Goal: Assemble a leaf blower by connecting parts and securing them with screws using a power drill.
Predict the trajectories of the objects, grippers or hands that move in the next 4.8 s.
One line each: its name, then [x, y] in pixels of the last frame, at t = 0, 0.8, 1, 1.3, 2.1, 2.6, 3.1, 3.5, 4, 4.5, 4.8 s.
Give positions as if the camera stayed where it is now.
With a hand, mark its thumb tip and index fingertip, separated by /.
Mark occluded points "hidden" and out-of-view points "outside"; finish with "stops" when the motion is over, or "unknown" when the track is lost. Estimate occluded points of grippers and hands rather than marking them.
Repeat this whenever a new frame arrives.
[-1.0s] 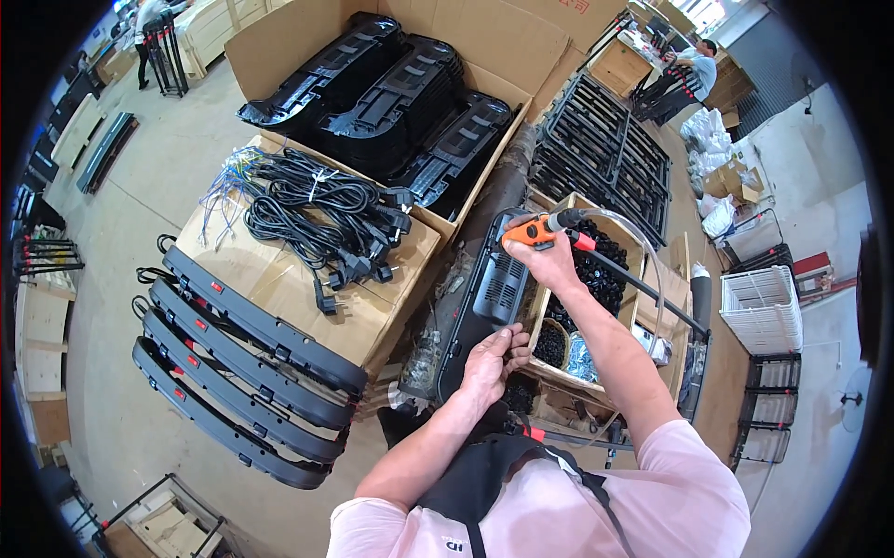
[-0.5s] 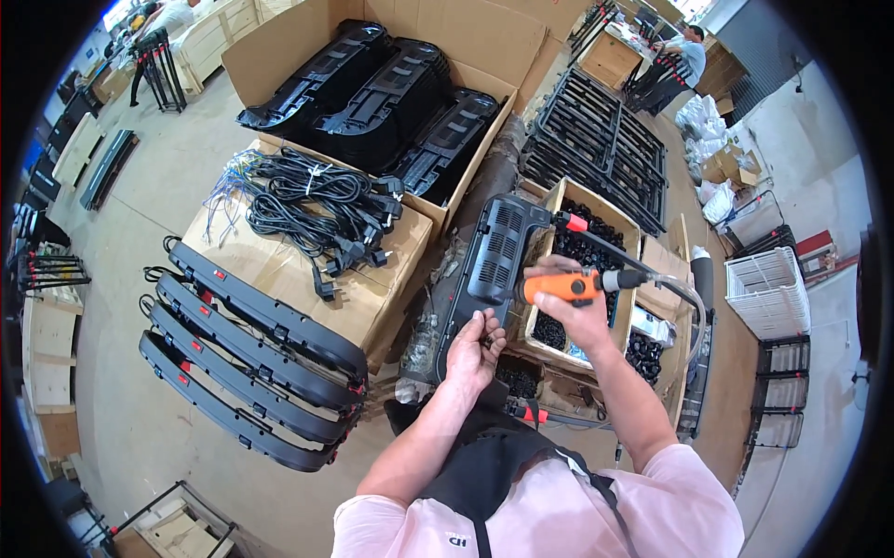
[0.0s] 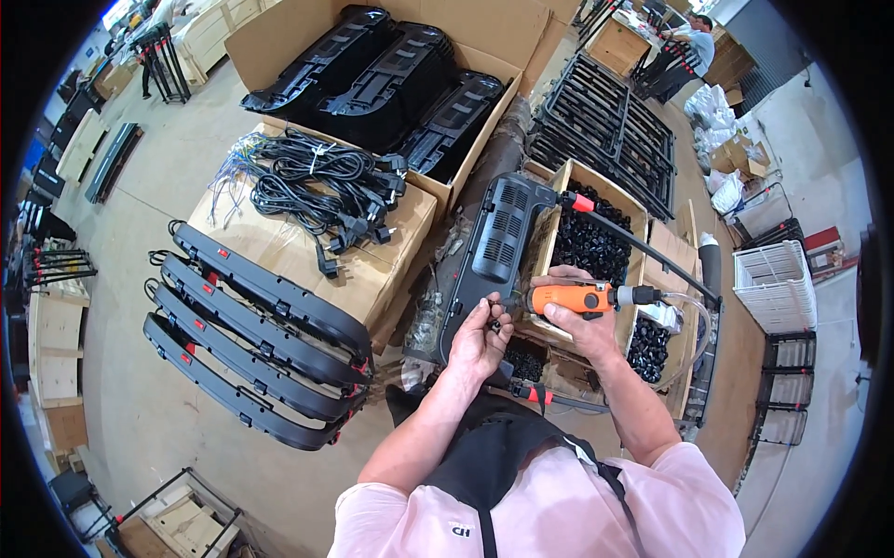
orange pneumatic screwdriver: [581, 297] [524, 287] [513, 289] [511, 287] [553, 330] [549, 332] [547, 330] [545, 330] [521, 321] [499, 323] [559, 261]
left hand: [480, 300]/[494, 297] [492, 334]/[506, 336] [495, 339]/[508, 343] [485, 334]/[498, 337] [459, 322]/[474, 325] [459, 322]/[473, 324] [459, 320]/[474, 321] [461, 322]/[474, 318] [460, 322]/[471, 315] [466, 324]/[477, 325] [468, 329]/[481, 319]
right hand: [549, 308]/[553, 272] [494, 301]/[497, 267] [486, 307]/[484, 281] [485, 304]/[484, 276] [522, 343]/[527, 303] [517, 343]/[524, 303] [516, 341]/[523, 302] [515, 340]/[521, 302] [494, 332]/[500, 296] [472, 337]/[471, 307] [526, 271]/[535, 235]

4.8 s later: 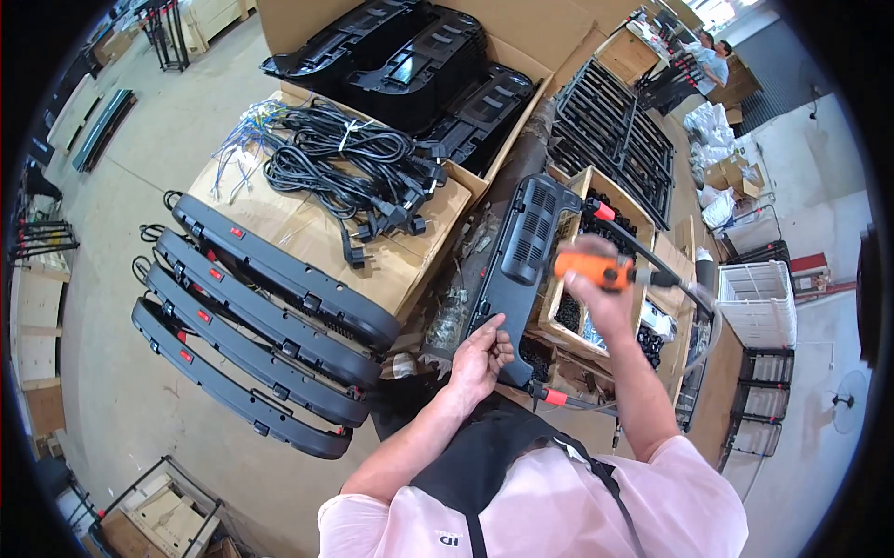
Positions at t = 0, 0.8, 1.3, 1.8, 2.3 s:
orange pneumatic screwdriver: [598, 271] [581, 202] [561, 189] [660, 336] [616, 469]
left hand: [489, 328]/[502, 319] [488, 329]/[502, 318] [487, 330]/[500, 319] [501, 324]/[515, 318] [580, 289]/[579, 286]
right hand: [567, 278]/[576, 243] [554, 207]/[561, 185] [537, 202]/[540, 186] [644, 340]/[652, 313] [614, 466]/[613, 452]

